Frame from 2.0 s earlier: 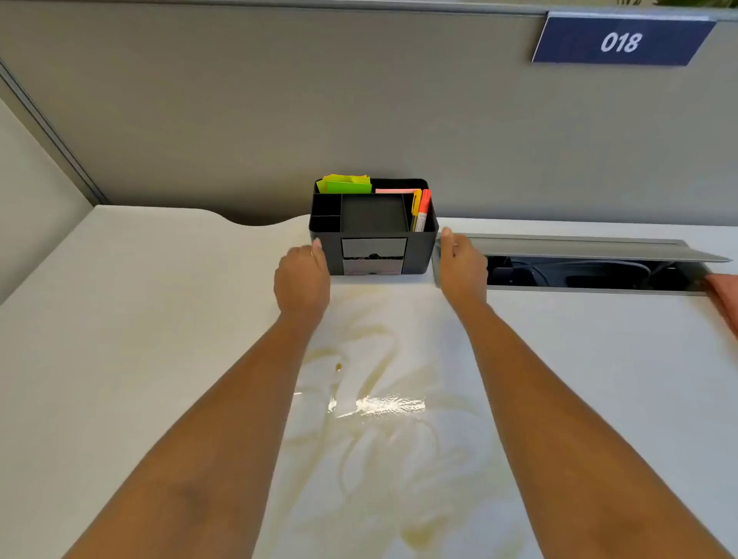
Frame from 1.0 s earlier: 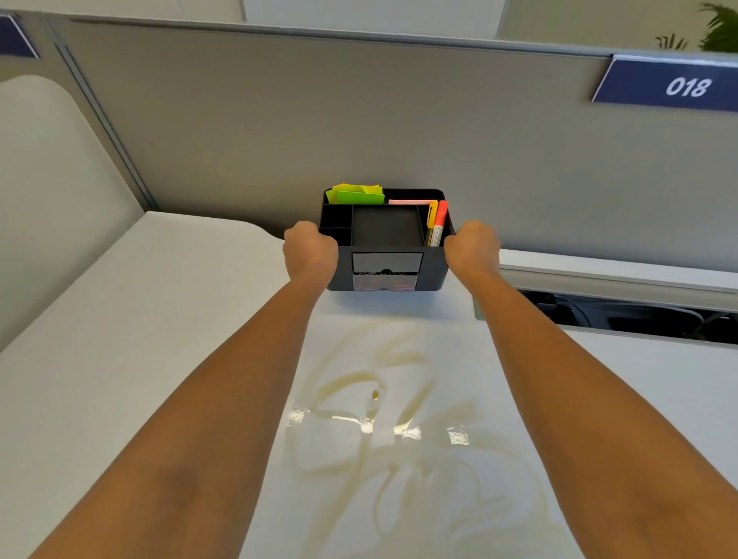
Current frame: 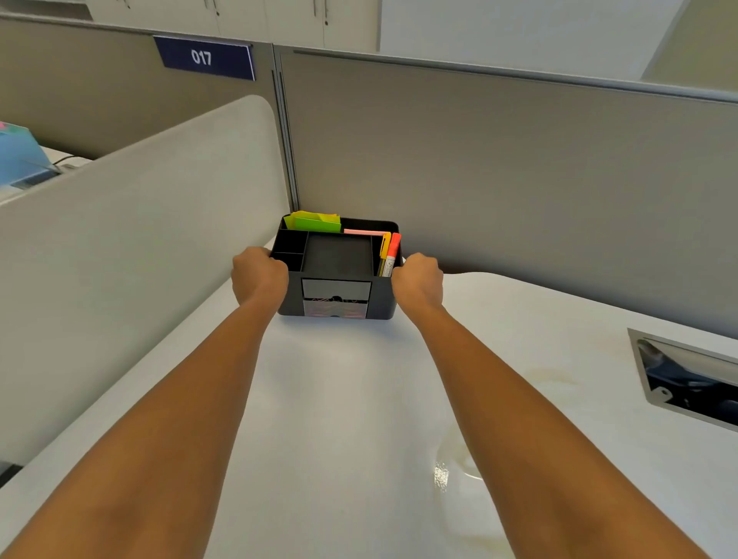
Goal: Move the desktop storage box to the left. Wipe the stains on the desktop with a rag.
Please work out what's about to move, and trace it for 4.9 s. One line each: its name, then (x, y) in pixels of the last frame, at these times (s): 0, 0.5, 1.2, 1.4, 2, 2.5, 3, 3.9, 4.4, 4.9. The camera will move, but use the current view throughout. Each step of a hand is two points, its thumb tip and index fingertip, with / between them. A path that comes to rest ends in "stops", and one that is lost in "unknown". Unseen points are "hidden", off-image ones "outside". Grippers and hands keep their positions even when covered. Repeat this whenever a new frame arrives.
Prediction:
left hand: (264, 264)/(271, 261) (268, 259)/(271, 266) (533, 358)/(523, 330) (565, 380)/(555, 352) (555, 397)/(546, 368) (554, 397)/(545, 367) (566, 399)/(546, 368) (517, 412)/(505, 379) (441, 440)/(437, 404) (437, 437)/(428, 402)
right hand: (400, 265)/(403, 269) (408, 259)/(407, 279) (699, 393)/(682, 392) outside outside outside outside (720, 490)/(680, 469) (559, 473)/(614, 431) (619, 493)/(614, 450)

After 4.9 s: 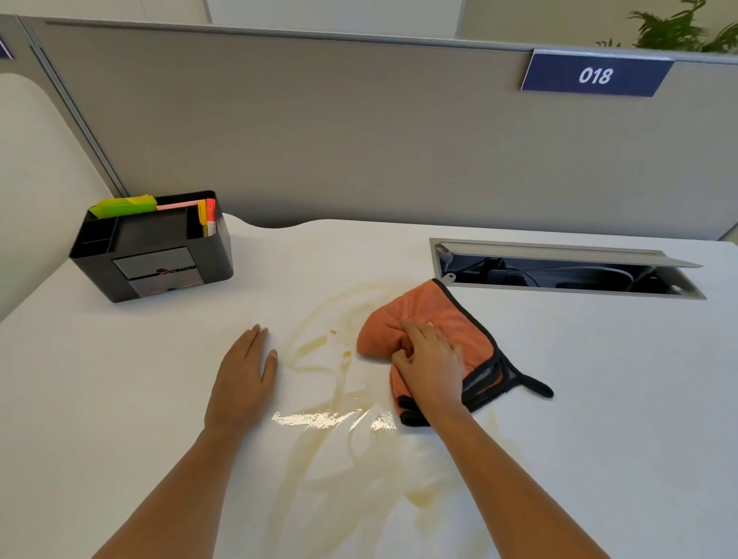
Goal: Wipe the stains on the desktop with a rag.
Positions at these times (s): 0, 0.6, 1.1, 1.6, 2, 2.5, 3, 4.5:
orange rag with black trim: (434, 348) (451, 369) (463, 418) (511, 524) outside outside outside outside
left hand: (269, 353)/(263, 330) (267, 354)/(263, 331) (265, 354)/(263, 333) (254, 398)/(255, 372) (259, 418)/(262, 396) (249, 456)/(252, 431) (250, 476)/(249, 442) (237, 465)/(246, 432)
right hand: (405, 347)/(403, 321) (421, 370)/(416, 330) (421, 393)/(415, 350) (447, 423)/(443, 377) (479, 413)/(487, 375) (482, 432)/(485, 391) (481, 457)/(485, 410) (353, 529)/(349, 462)

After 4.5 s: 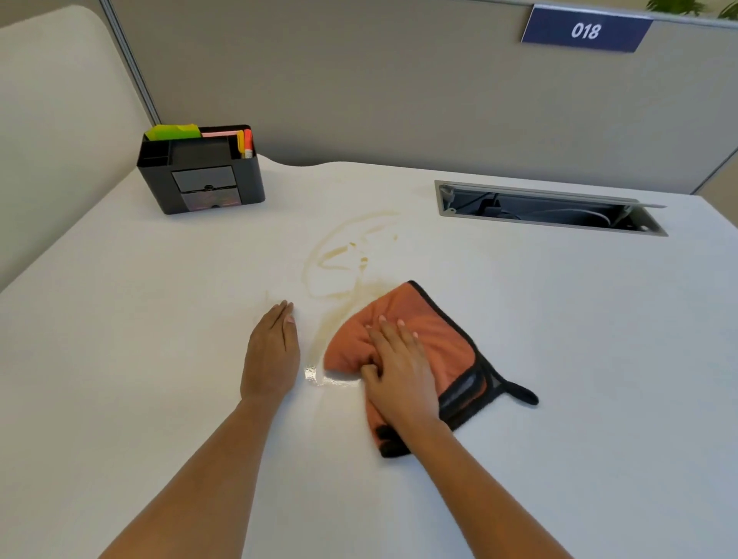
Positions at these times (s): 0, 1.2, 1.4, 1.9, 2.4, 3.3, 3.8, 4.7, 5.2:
orange rag with black trim: (406, 360) (337, 356) (319, 368) (313, 347) (262, 358) (177, 303) (207, 385) (208, 298) (229, 287)
left hand: (284, 317)/(287, 303) (259, 312)/(280, 303) (296, 337)/(298, 318) (373, 351)/(328, 312) (290, 391)/(287, 360) (204, 315)/(193, 295) (225, 416)/(221, 382) (263, 298)/(223, 270) (263, 294)/(244, 267)
right hand: (372, 359)/(369, 319) (292, 366)/(288, 323) (299, 375)/(288, 347) (426, 313)/(427, 298) (424, 313)/(427, 298) (424, 312)/(423, 296) (428, 315)/(424, 297) (426, 315)/(422, 297) (455, 270)/(461, 261)

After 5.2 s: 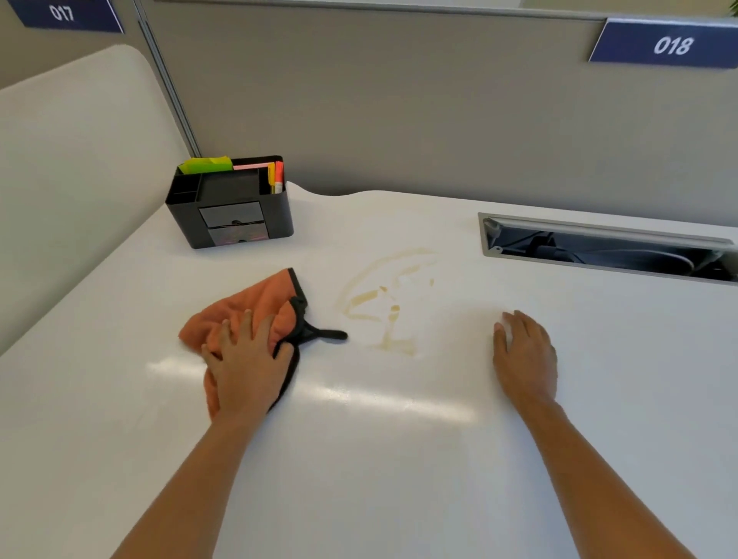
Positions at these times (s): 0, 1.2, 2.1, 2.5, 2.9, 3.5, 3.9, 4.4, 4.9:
orange rag with black trim: (248, 337) (338, 285) (360, 248) (430, 250) (433, 286) (473, 279) (428, 314) (368, 375) (522, 321)
left hand: (283, 346)/(265, 314) (356, 298)/(353, 277) (375, 256)/(372, 237) (449, 259)/(444, 240) (403, 265)/(403, 247) (331, 268)/(331, 253) (327, 268)/(330, 251) stops
right hand: (503, 328)/(510, 316) (508, 328)/(514, 309) (506, 327)/(512, 308) (508, 326)/(512, 306) (540, 290)/(542, 273) (432, 262)/(468, 246) (397, 315)/(397, 281) (339, 398)/(331, 356) (484, 309)/(497, 281)

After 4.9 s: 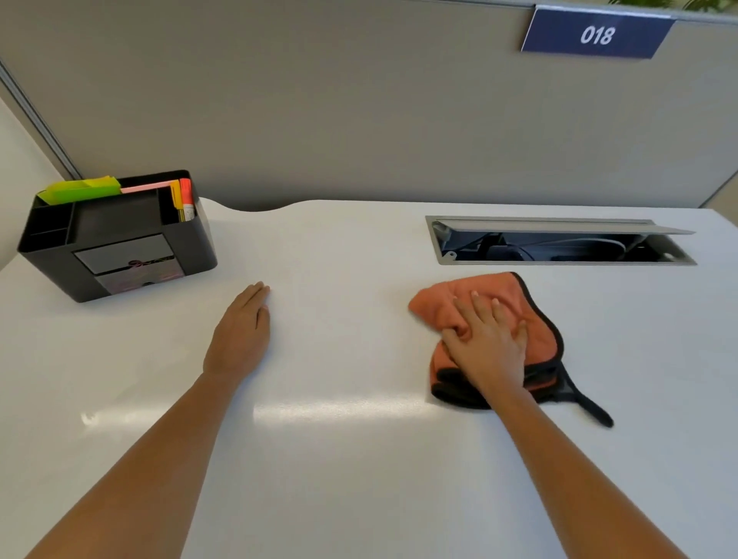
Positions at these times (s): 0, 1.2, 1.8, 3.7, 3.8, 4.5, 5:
orange rag with black trim: (490, 337) (323, 255) (408, 230) hidden (308, 537) (455, 531) (387, 446)
left hand: (258, 306)/(264, 285) (277, 274)/(273, 266) (277, 272)/(270, 255) (232, 344)/(235, 325) (239, 356)/(243, 335) (271, 390)/(275, 364) (268, 386)/(275, 361)
right hand: (450, 328)/(458, 295) (295, 247)/(290, 223) (377, 211)/(388, 195) unknown

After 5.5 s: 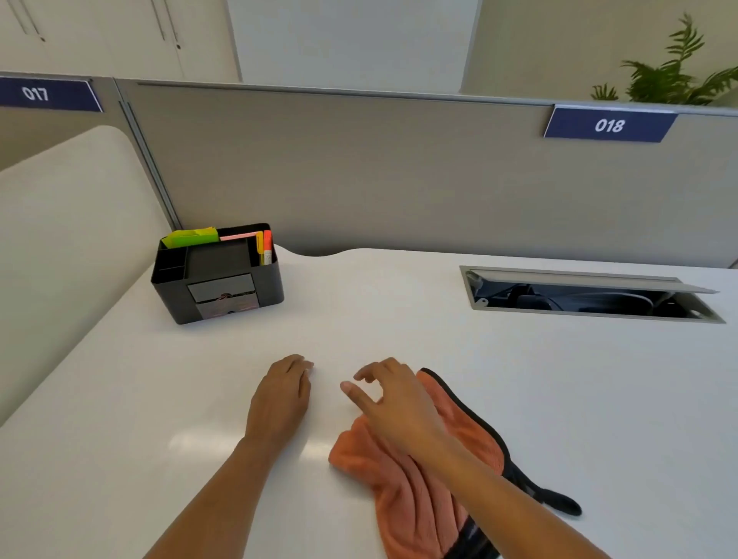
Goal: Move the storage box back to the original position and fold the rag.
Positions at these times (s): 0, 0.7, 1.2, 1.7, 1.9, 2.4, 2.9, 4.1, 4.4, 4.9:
black desktop storage box: (219, 274) (218, 269) (238, 266) (379, 250) (411, 255) (424, 259) stops
orange rag with black trim: (424, 478) (424, 478) (424, 478) (424, 478) (424, 478) (424, 478) (424, 478) (456, 361) (506, 363) (625, 368)
left hand: (300, 372)/(307, 361) (159, 268)/(143, 262) (171, 277)/(178, 268) (320, 252)/(330, 251) (357, 250)/(363, 249) (372, 245)/(372, 247) (381, 300)/(378, 314) (432, 315)/(425, 319) (488, 322)/(476, 314) (645, 337)/(618, 312)
right hand: (341, 384)/(351, 378) (263, 250)/(272, 264) (288, 255)/(294, 257) (434, 247)/(431, 256) (467, 254)/(464, 263) (474, 254)/(474, 265) (419, 351)/(439, 347) (516, 338)/(522, 344) (589, 335)/(585, 326) (734, 358)/(730, 355)

